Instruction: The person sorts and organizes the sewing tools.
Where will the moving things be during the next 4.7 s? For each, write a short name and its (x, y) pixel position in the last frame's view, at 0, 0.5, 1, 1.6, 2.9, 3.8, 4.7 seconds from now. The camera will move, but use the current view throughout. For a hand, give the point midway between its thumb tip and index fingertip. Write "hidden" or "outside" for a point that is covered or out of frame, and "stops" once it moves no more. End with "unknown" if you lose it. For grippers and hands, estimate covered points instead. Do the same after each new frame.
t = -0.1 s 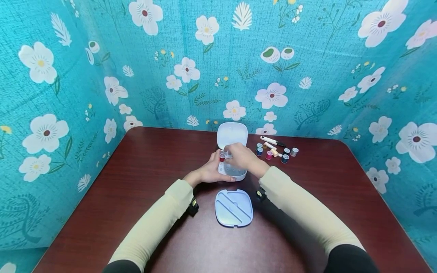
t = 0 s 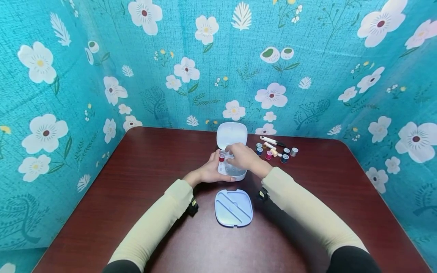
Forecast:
right hand: (229, 156) (236, 157) (241, 158) (248, 160) (269, 167) (288, 165) (289, 157)

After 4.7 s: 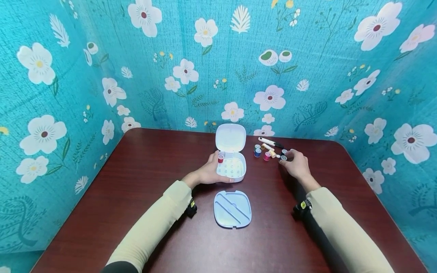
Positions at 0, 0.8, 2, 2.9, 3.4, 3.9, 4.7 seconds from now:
dark navy thread spool: (283, 159) (280, 161) (262, 160) (253, 160) (249, 159) (241, 157) (234, 156)
right hand: (287, 158) (285, 158) (268, 157) (258, 157) (254, 157) (246, 155) (239, 153)

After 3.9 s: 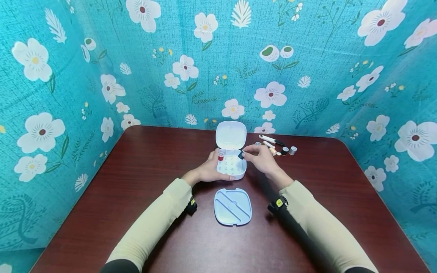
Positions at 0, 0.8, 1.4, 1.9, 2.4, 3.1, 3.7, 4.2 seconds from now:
dark navy thread spool: (242, 155) (235, 154) (231, 154) (229, 155) stops
right hand: (246, 153) (239, 151) (236, 152) (233, 153) stops

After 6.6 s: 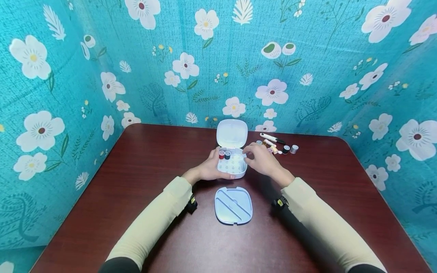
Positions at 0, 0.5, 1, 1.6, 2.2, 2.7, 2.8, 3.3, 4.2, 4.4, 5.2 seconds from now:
pink thread spool: (270, 151) (270, 151) (270, 151) (269, 152) (268, 153) (266, 154) (265, 154) (264, 154) (264, 152) (263, 151) (258, 151)
right hand: (248, 156) (261, 150) (273, 148) (274, 150) (272, 150) (268, 152) (267, 153) (268, 153) (268, 149) (267, 148) (262, 147)

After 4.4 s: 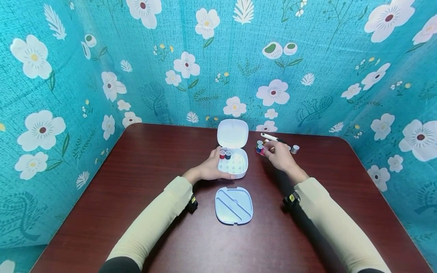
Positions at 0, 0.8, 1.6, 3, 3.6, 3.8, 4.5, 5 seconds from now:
pink thread spool: (264, 152) (259, 151) (258, 152) (256, 151) (253, 150) (253, 150) (249, 150) (248, 151)
right hand: (268, 148) (263, 147) (262, 149) (260, 149) (257, 148) (256, 148) (252, 149) (250, 150)

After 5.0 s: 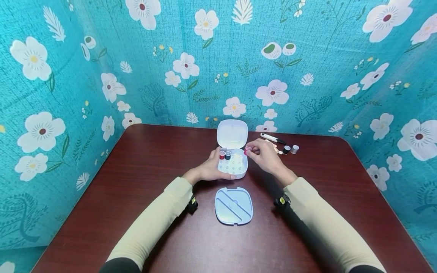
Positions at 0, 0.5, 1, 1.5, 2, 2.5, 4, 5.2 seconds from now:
pink thread spool: (247, 151) (244, 151) (242, 151) (239, 151) (237, 153) (236, 154) stops
right hand: (250, 150) (248, 148) (245, 148) (242, 149) (241, 151) (240, 153) stops

